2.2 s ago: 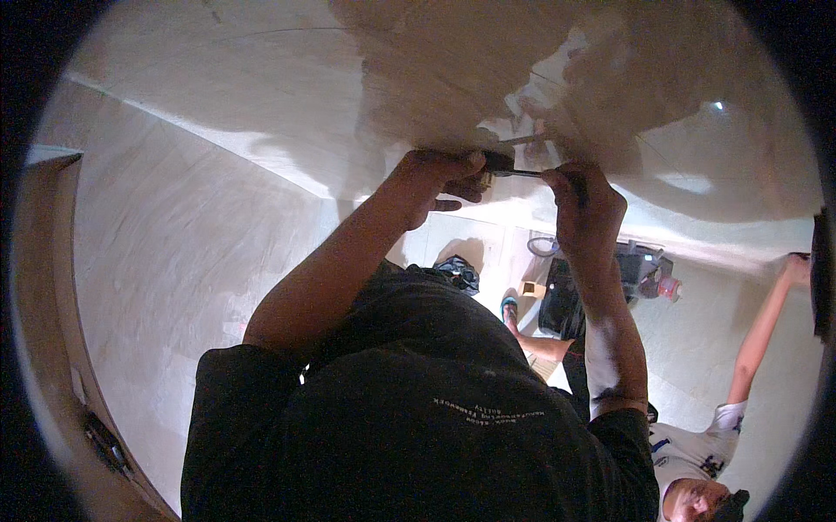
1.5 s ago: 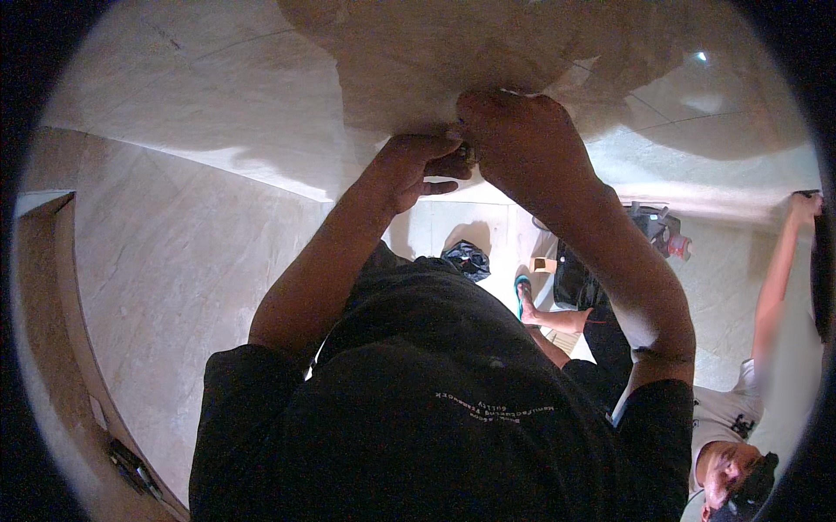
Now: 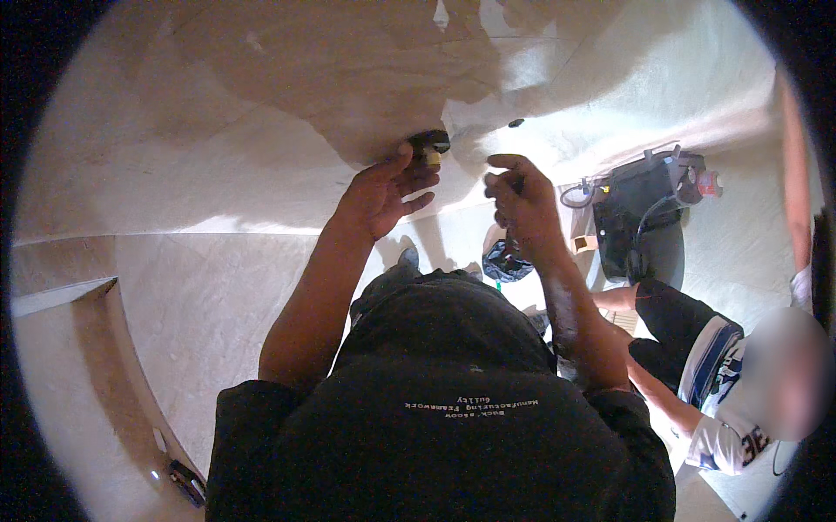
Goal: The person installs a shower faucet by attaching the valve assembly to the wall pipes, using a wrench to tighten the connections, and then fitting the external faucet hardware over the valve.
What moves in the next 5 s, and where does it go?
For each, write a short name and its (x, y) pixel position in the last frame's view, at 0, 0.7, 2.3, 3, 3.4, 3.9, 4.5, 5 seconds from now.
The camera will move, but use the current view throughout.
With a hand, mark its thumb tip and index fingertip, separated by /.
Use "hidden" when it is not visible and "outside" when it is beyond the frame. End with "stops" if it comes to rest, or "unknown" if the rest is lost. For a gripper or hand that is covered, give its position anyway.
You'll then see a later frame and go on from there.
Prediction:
metal open-end wrench: (509, 238) (471, 211) (482, 372) (450, 394) (451, 376) (476, 397) stops
brass pipe connector with round black flange: (430, 147) (426, 151) (382, 95) hidden hidden hidden hidden hidden
left hand: (405, 147)/(421, 153) (401, 147)/(421, 148) (410, 261)/(403, 253) (435, 300)/(446, 284) (434, 291)/(452, 281) (441, 295)/(458, 286) stops
right hand: (492, 181)/(491, 165) (446, 150)/(452, 145) (481, 386)/(479, 381) (443, 395)/(443, 392) (441, 372)/(442, 371) (474, 396)/(471, 399) (499, 346)/(490, 346) (494, 348)/(490, 347)

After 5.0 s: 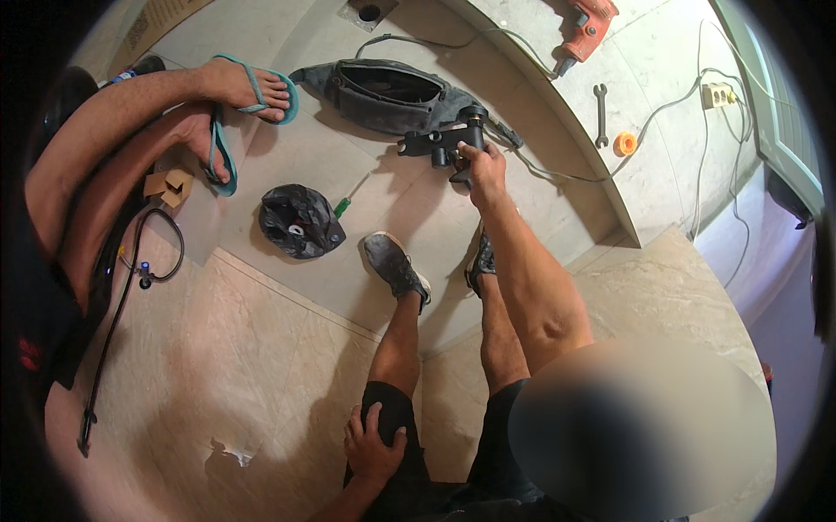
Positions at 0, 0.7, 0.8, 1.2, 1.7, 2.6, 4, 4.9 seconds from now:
black shower mixer faucet: (448, 141) (444, 189) (435, 211) (402, 516) hidden hidden hidden hidden
left hand: (401, 433)/(376, 406) (398, 429)/(373, 405) (396, 429)/(370, 405) (298, 481)/(250, 411) unknown
right hand: (460, 145)/(465, 144) (462, 203)/(473, 178) (458, 226)/(471, 188) (451, 474)/(454, 401) outside unknown

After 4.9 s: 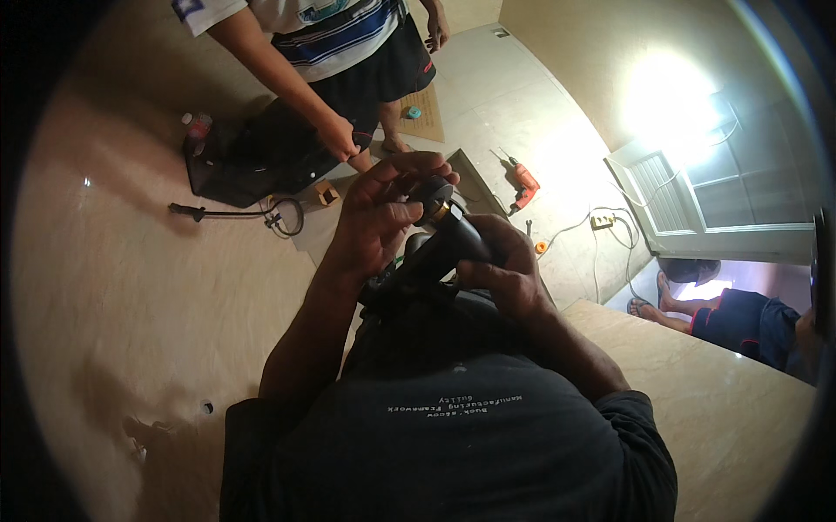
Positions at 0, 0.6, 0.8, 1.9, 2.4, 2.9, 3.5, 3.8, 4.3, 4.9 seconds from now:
black shower mixer faucet: (434, 254) (405, 280) (388, 325) (285, 429) (270, 418) (252, 412) (240, 403) (234, 422) (250, 427) (252, 430)
left hand: (419, 208)/(440, 160) (397, 228)/(396, 191) (351, 281)/(349, 247) (250, 448)/(258, 417) (235, 436)/(250, 408) (218, 424)/(227, 406) (218, 411)/(229, 408) (241, 444)/(232, 449) (274, 474)/(277, 453) (264, 473)/(266, 452)
right hand: (466, 267)/(459, 223) (439, 275)/(422, 238) (415, 296)/(396, 269) (270, 410)/(262, 392) (253, 399)/(246, 390) (250, 400)/(245, 389) (236, 401)/(233, 390) (232, 404)/(231, 395) stops

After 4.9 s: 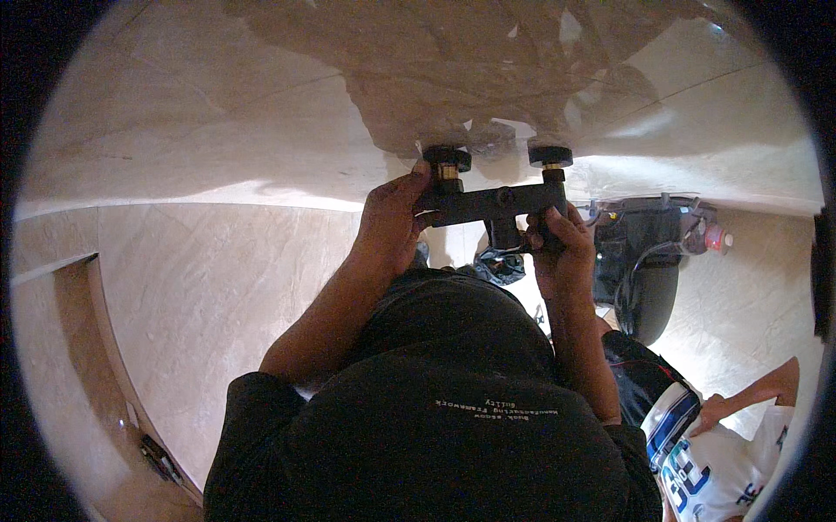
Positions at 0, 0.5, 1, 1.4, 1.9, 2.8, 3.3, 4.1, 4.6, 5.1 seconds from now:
black shower mixer faucet: (496, 205) (497, 204) (498, 205) (494, 204) (494, 201) (481, 206) (343, 241) (289, 269) (308, 264) (312, 262)
left hand: (417, 160)/(444, 177) (420, 172)/(442, 176) (444, 184)/(449, 190) (442, 179)/(450, 190) (436, 176)/(443, 186) (403, 178)/(442, 177) (264, 215)/(306, 209) (222, 240)/(255, 238) (252, 248)/(278, 242) (254, 237)/(278, 232)
right hand: (553, 210)/(546, 201) (551, 214)/(545, 202) (549, 214)/(542, 202) (547, 216)/(536, 203) (541, 212)/(533, 202) (534, 218)/(525, 207) (404, 257)/(403, 237) (350, 287)/(352, 264) (369, 279)/(376, 261) (369, 279)/(375, 259)

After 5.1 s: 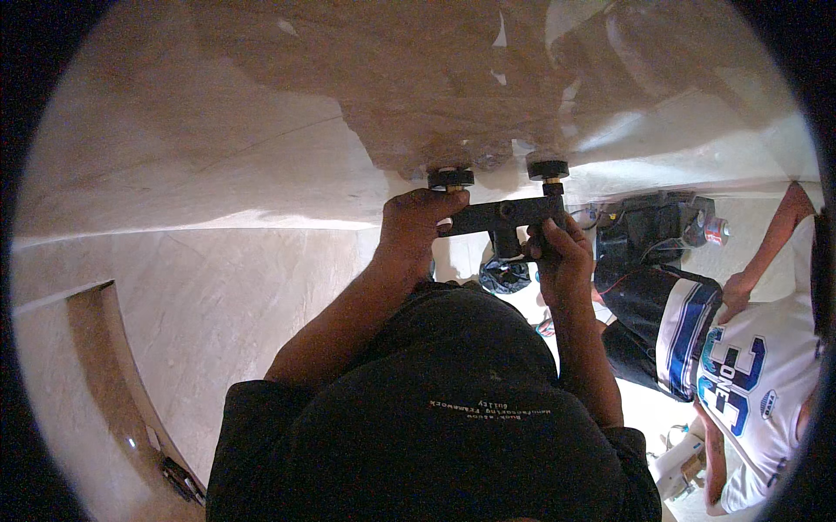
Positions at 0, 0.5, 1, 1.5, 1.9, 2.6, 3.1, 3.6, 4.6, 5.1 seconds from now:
black shower mixer faucet: (502, 215) (505, 213) (505, 214) (508, 213) (510, 213) (515, 214) (515, 213) (519, 212) (478, 196) (471, 179)
left hand: (459, 196)/(458, 199) (456, 191)/(473, 193) (447, 188)/(461, 191) (469, 193)/(470, 207) (466, 193)/(462, 211) (464, 187)/(477, 198) (465, 191)/(476, 193) (462, 189)/(478, 186) (432, 186)/(439, 177) (440, 169)/(442, 162)
right hand: (549, 221)/(542, 213) (553, 221)/(545, 215) (554, 220)/(546, 215) (553, 221)/(545, 213) (553, 220)/(546, 208) (557, 220)/(549, 211) (558, 220)/(549, 211) (561, 219)/(551, 211) (562, 221)/(544, 213) (518, 376)/(520, 371)

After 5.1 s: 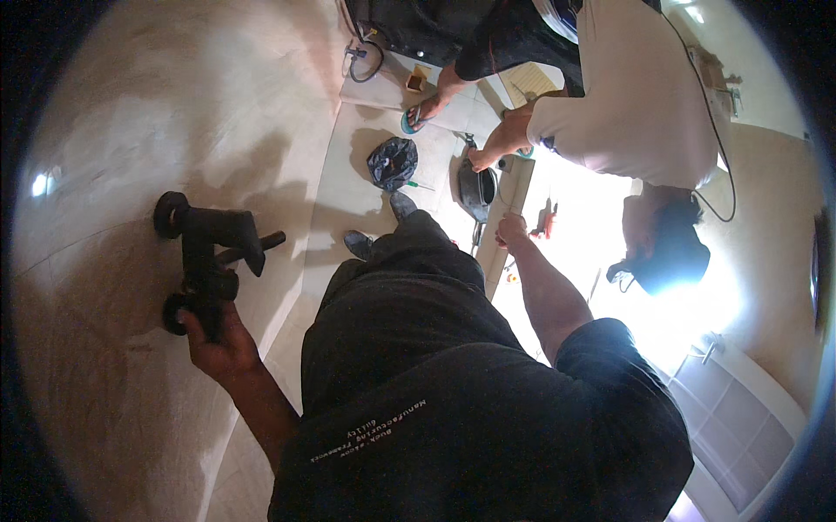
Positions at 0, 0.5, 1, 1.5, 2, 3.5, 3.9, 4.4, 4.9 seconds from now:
metal open-end wrench: hidden hidden hidden hidden hidden (160, 457) (179, 500) (164, 456) hidden
black shower mixer faucet: (206, 256) (192, 257) (195, 250) (211, 249) (206, 280) (210, 344) (210, 332) (207, 334) (208, 322)
brass pipe connector with round black flange: (176, 313) (176, 313) (176, 313) (176, 313) (176, 313) (176, 313) (176, 373) (176, 342) hidden
left hand: (181, 309)/(185, 284) (172, 313)/(173, 292) (171, 310)/(172, 282) (187, 305)/(186, 283) (199, 321)/(187, 303) (199, 369)/(185, 349) (203, 351)/(183, 338) (197, 355)/(184, 336) (187, 349)/(175, 323)
right hand: (500, 220)/(496, 215) (508, 273)/(509, 274) (532, 269)/(530, 276) (532, 155)/(533, 137) (459, 154)/(446, 169) (169, 458)/(151, 459) (163, 495)/(153, 509) (168, 453)/(155, 463) (185, 439)/(180, 441)

